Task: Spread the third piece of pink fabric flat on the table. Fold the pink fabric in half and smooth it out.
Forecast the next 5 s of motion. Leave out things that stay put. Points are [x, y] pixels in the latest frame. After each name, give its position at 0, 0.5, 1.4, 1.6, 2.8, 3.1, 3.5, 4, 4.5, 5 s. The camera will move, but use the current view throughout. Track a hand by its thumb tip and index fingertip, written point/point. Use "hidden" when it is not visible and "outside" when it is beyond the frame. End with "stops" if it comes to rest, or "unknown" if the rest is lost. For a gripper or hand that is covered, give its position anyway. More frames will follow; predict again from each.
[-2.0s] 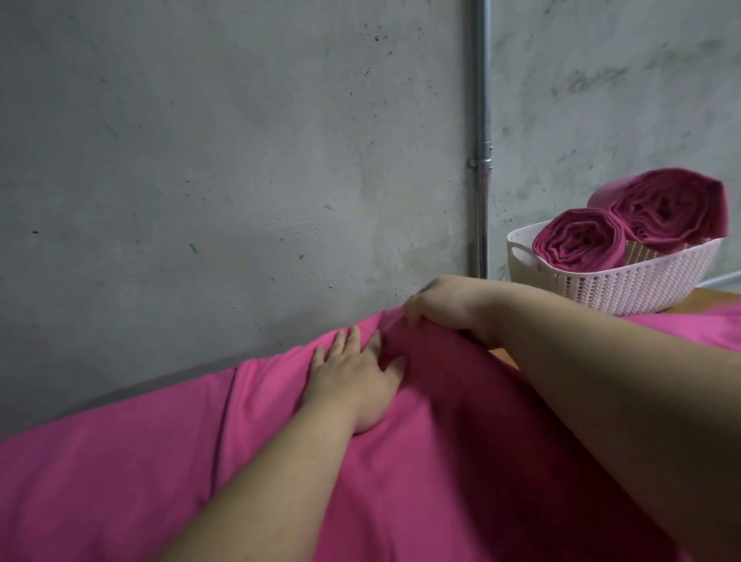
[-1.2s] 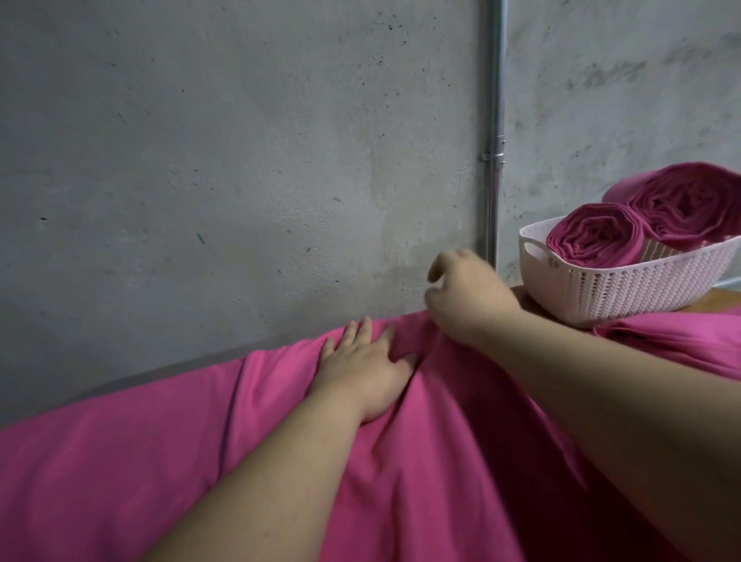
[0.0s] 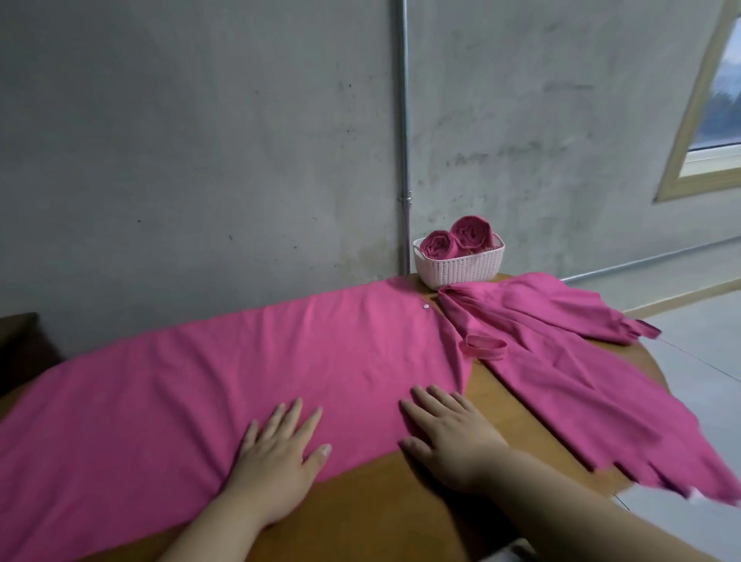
pink fabric sheet: [237, 400] [208, 489] [204, 490] [200, 498] [178, 473] [248, 418] [274, 381] [255, 437] [242, 480] [280, 403]
left hand: [335, 452]/[321, 403] outside/[301, 498] outside outside [261, 489]/[242, 522] [257, 366]/[247, 377] [274, 355]/[268, 352] [251, 447]/[247, 445] [240, 502]/[250, 485] [268, 332]/[270, 335]
right hand: [400, 435]/[401, 393] [466, 537]/[472, 446] outside/[449, 530] [485, 531]/[469, 512] [527, 411]/[524, 429] [451, 326]/[448, 331] [412, 322]/[419, 333] [429, 390]/[440, 400] [474, 423]/[481, 445] [434, 305]/[439, 317]

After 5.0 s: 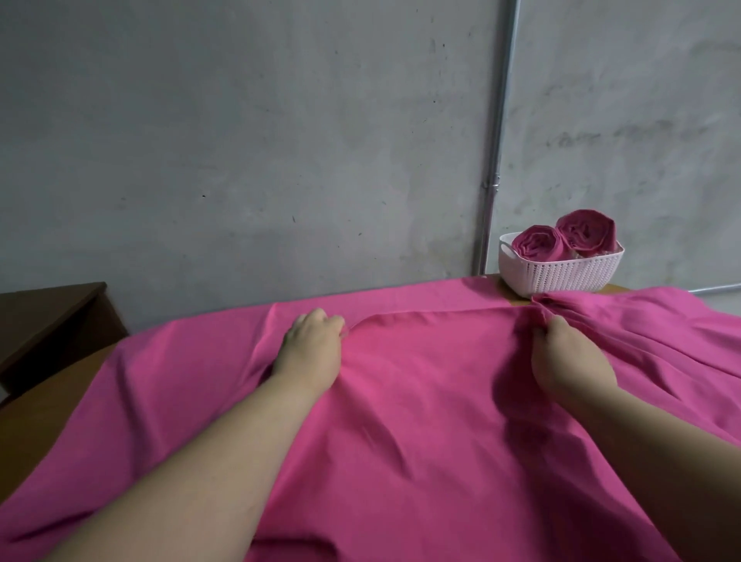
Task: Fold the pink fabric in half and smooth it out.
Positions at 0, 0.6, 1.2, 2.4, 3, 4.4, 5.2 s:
pink fabric sheet: [342, 417] [344, 398] [345, 509] [347, 439] [368, 551] [378, 452] [371, 460]
left hand: [332, 332]/[334, 334] [341, 387]/[335, 363] [336, 560]/[340, 492] [331, 407]/[331, 401] [338, 401]/[341, 412] [358, 361]/[359, 375] [368, 365]/[362, 378]
right hand: [539, 320]/[542, 335] [535, 375]/[536, 389] [635, 533]/[631, 531] [549, 400]/[547, 395] [644, 444]/[641, 464] [564, 372]/[571, 371] [503, 347]/[512, 332]

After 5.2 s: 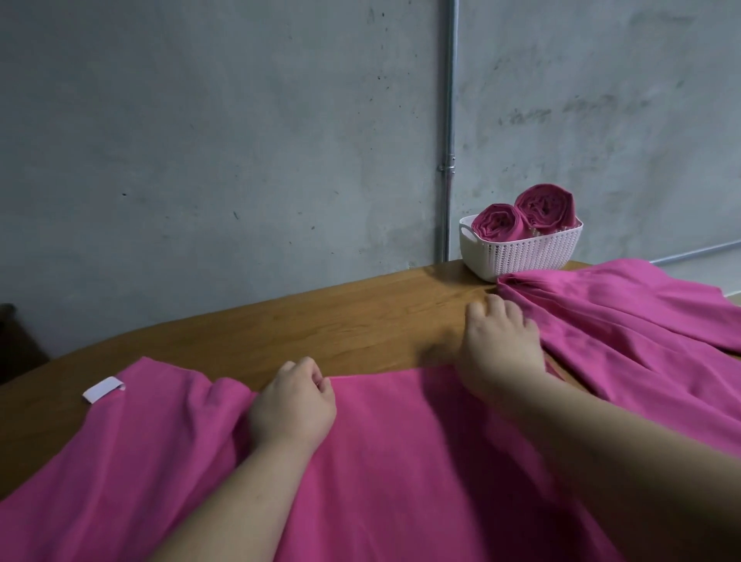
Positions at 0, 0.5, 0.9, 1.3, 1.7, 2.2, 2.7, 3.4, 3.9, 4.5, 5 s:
pink fabric sheet: [330, 481] [314, 501] [288, 498] [290, 501] [253, 542] [271, 549] [278, 516] [272, 498] [229, 499] [238, 495] [213, 499]
left hand: [322, 371]/[316, 387] [323, 375]/[317, 380] [150, 421]/[141, 398] [43, 440]/outside [249, 488]/[222, 480] [229, 493]/[221, 481] [204, 385]/[178, 396] [228, 389]/[202, 403] [208, 398]/[205, 401] [179, 393]/[154, 402] [188, 390]/[159, 399]
right hand: [468, 336]/[477, 318] [354, 370]/[364, 342] [352, 369]/[361, 341] [353, 370]/[357, 349] [353, 370]/[357, 357] [352, 370]/[359, 357] [349, 370]/[361, 347] [353, 369]/[359, 356] [236, 382]/[238, 375] [242, 379]/[243, 362] [189, 383]/[199, 369]

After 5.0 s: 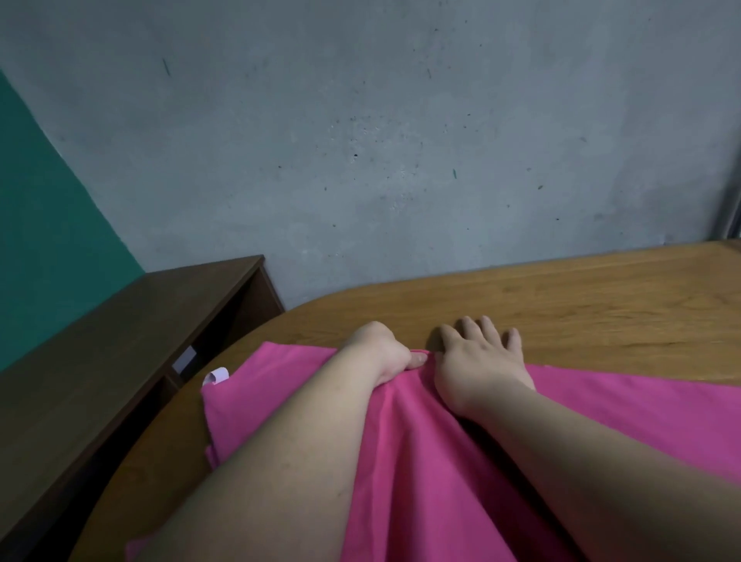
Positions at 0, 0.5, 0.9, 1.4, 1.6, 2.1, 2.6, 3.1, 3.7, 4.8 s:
pink fabric sheet: [457, 475] [442, 480] [452, 476] [405, 464] [392, 457] [400, 455] [404, 456] [396, 456] [427, 470] [545, 446]
left hand: [429, 356]/[394, 357] [298, 357]/[309, 359] [311, 349]/[302, 359] [321, 354]/[309, 360] [283, 372]/[285, 372] [279, 338]/[272, 348] [264, 337]/[241, 356] [254, 332]/[259, 337] [359, 345]/[364, 334] [392, 367]/[368, 347]
right hand: [440, 349]/[436, 334] [441, 349]/[435, 342] [438, 348]/[439, 334] [348, 347]/[369, 326] [350, 346]/[368, 328] [351, 344]/[370, 327] [351, 344]/[370, 323] [351, 344]/[370, 326] [386, 330]/[379, 310] [674, 369]/[711, 372]

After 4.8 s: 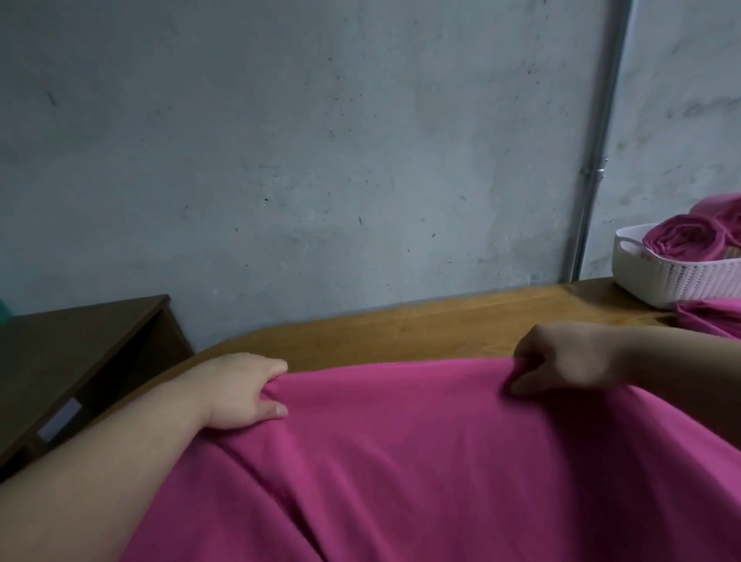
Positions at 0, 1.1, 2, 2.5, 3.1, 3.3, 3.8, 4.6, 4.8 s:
pink fabric sheet: [417, 475] [555, 217] hidden hidden outside outside [291, 550] [411, 472] [402, 412]

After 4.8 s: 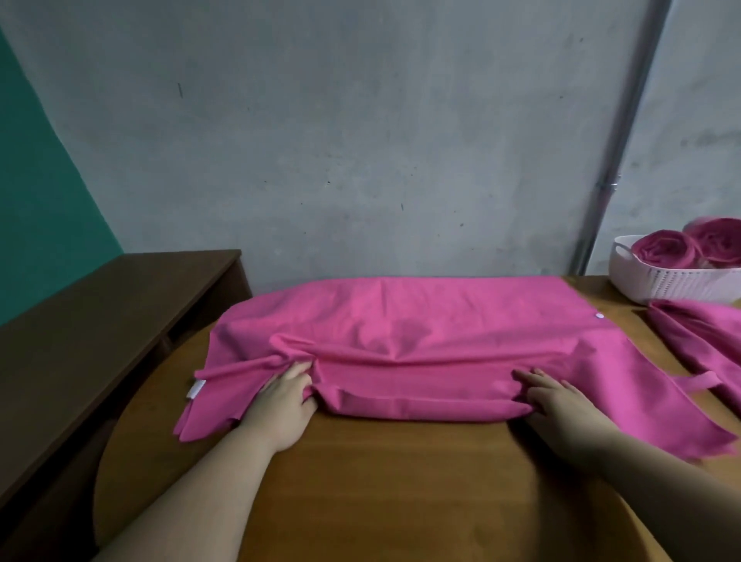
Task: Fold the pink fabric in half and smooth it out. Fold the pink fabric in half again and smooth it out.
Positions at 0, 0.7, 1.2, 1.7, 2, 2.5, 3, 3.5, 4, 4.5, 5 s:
pink fabric sheet: [423, 348] [424, 345] [421, 358] [414, 357] [415, 356] [411, 356] [405, 359] [416, 356] [403, 358] [414, 356] [407, 386]
left hand: [316, 394]/[320, 370] [292, 403]/[289, 408] [293, 414]/[280, 422] [213, 403]/[226, 377] [189, 405]/[204, 387] [185, 409]/[199, 385] [214, 412]/[222, 377] [287, 416]/[292, 390] [416, 407]/[420, 380] [415, 410]/[411, 386] [385, 454]/[390, 410]
right hand: [517, 411]/[506, 399] [539, 410]/[540, 383] [312, 416]/[308, 381] [309, 410]/[308, 385] [309, 412]/[307, 386] [306, 415]/[302, 389] [301, 416]/[300, 394] [395, 405]/[384, 389] [505, 407]/[495, 370] [639, 412]/[621, 379] [727, 504]/[674, 451]

